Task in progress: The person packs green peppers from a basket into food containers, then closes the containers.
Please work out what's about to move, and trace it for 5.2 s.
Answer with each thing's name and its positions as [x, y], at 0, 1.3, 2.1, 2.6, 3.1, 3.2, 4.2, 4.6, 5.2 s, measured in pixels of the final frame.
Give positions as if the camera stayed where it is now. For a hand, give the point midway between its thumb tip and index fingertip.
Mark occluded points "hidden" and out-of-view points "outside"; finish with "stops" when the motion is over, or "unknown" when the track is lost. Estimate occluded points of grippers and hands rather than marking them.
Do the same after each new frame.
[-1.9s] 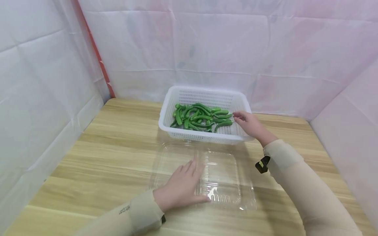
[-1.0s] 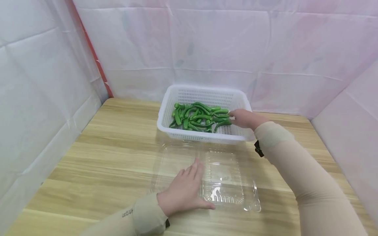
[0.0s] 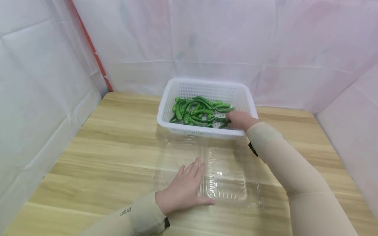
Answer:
pair of dark green peppers: [221, 121] [221, 121] [225, 127] [222, 146] [217, 148] [216, 148] [212, 149] stops
right hand: [235, 126] [233, 123] [238, 127] [234, 148] [229, 152] stops

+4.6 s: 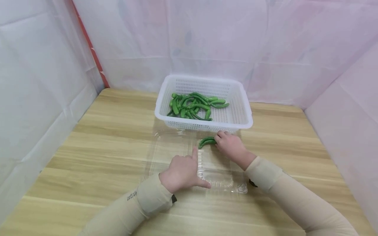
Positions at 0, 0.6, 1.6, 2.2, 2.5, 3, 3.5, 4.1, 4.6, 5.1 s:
green pepper: [208, 114] [208, 114] [208, 114] [208, 114] [211, 118] [212, 117] [217, 105] [215, 117] [212, 139] [210, 146]
right hand: [223, 143] [222, 143] [217, 137] [217, 116] [218, 118] [225, 119] [231, 110] [231, 123] [228, 145] [225, 152]

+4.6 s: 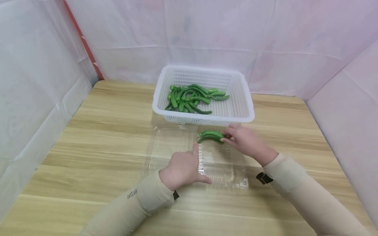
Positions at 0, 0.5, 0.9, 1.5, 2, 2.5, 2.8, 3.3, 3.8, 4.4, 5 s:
green pepper: [213, 134] [210, 142] [210, 142] [211, 141] [211, 141] [209, 141] [213, 144] stops
slender green pepper: [220, 98] [220, 98] [220, 98] [220, 98] [220, 98] [220, 98] [220, 98] [220, 98] [220, 98] [216, 98] [212, 112]
right hand: [229, 140] [225, 147] [226, 147] [226, 144] [226, 144] [223, 139] [233, 117] [236, 98] [230, 101] [228, 103] [223, 114]

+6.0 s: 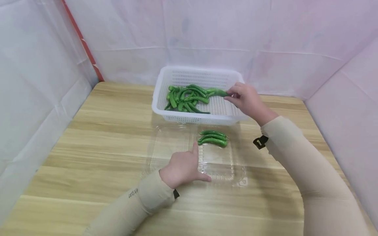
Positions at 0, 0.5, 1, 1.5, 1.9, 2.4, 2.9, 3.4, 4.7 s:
slender green pepper: [219, 93] [216, 124] [208, 142] [206, 144] [207, 144] [213, 147] stops
right hand: [232, 97] [228, 128] [223, 146] [219, 147] [219, 147] [220, 132] [227, 98] [226, 94] unknown

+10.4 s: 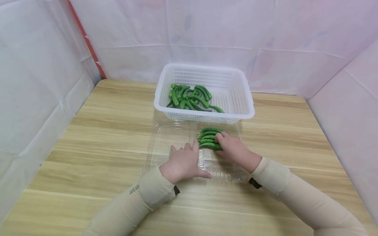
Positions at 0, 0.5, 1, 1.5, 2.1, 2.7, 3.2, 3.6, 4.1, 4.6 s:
curved green pepper: [217, 109] [217, 109] [217, 109] [217, 109] [215, 108] [225, 94] [218, 130] [216, 144] [220, 147] [216, 147]
right hand: [223, 149] [223, 148] [227, 121] [228, 110] [228, 114] [237, 101] [234, 135] [229, 147] [226, 149] [224, 149]

